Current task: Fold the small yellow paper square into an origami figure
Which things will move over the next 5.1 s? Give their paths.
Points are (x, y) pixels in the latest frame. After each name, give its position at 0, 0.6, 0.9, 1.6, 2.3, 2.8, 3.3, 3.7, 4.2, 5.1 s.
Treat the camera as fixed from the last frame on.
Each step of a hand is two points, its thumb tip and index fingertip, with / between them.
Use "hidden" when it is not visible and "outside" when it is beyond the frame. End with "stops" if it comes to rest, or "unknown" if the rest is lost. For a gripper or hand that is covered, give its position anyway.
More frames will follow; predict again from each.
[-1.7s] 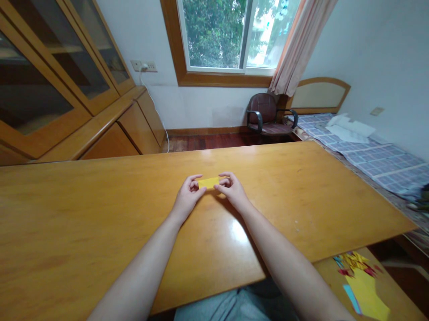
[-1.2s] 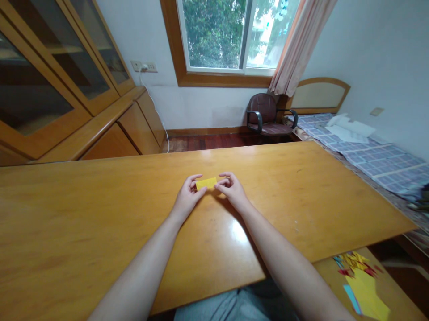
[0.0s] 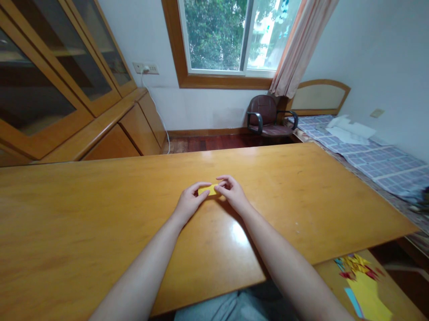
left hand: (208, 192)/(210, 186) (209, 192)/(211, 186) (209, 192)/(211, 187) (209, 192)/(210, 186) (207, 190)/(205, 182) (206, 188)/(204, 182) (206, 189)/(204, 180) (208, 191)/(206, 181) (208, 192)/(205, 179) (205, 188)/(200, 177)

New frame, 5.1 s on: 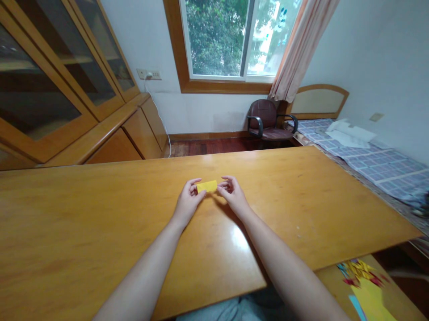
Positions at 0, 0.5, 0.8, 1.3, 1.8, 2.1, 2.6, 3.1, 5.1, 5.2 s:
left hand: (206, 191)/(201, 181) (210, 195)/(207, 184) (208, 194)/(203, 182) (202, 189)/(198, 181) (210, 196)/(209, 196) (209, 195)/(208, 197) (206, 191)/(205, 192) (209, 194)/(210, 191) (209, 194)/(208, 196) (208, 193)/(207, 196)
right hand: (218, 189)/(223, 180) (215, 195)/(217, 183) (216, 194)/(221, 184) (218, 190)/(224, 182) (214, 195)/(217, 184) (216, 195)/(220, 184) (221, 187)/(221, 182) (216, 191)/(216, 195) stops

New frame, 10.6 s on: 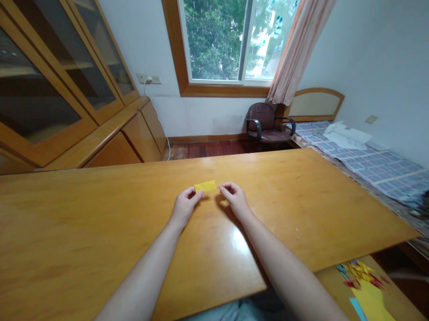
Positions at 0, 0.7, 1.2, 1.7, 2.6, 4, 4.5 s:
small yellow paper square: (206, 186) (210, 189) (211, 188) (209, 196) (208, 195) (209, 189) (212, 190)
right hand: (220, 189)/(220, 189) (216, 192)/(217, 198) (218, 191)/(219, 196) (214, 195)/(215, 199) (216, 192)/(217, 198) (217, 191)/(218, 195) (213, 197)/(216, 200)

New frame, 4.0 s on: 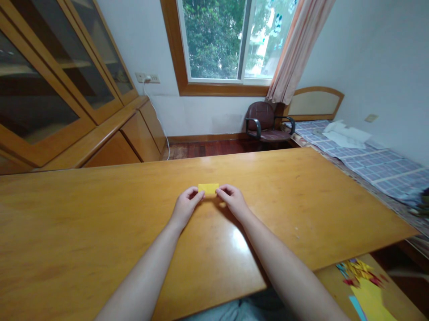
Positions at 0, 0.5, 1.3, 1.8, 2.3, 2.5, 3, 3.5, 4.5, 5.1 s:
left hand: (204, 193)/(203, 197) (206, 195)/(204, 199) (204, 192)/(202, 196) (205, 194)/(204, 195) (202, 190)/(201, 193) (199, 188)/(199, 189) (199, 189)/(198, 186) (203, 192)/(199, 185) (203, 193)/(200, 183) (206, 193)/(200, 180)

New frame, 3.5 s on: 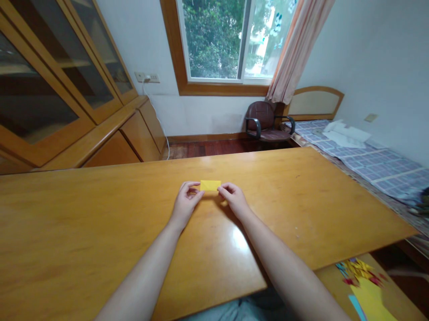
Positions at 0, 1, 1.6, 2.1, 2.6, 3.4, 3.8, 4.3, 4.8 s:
left hand: (203, 192)/(199, 185) (203, 193)/(200, 183) (205, 193)/(200, 180) (208, 195)/(204, 186) (210, 196)/(205, 188) (210, 197)/(209, 186) (207, 194)/(208, 191) (209, 197)/(212, 190) (203, 191)/(208, 189)

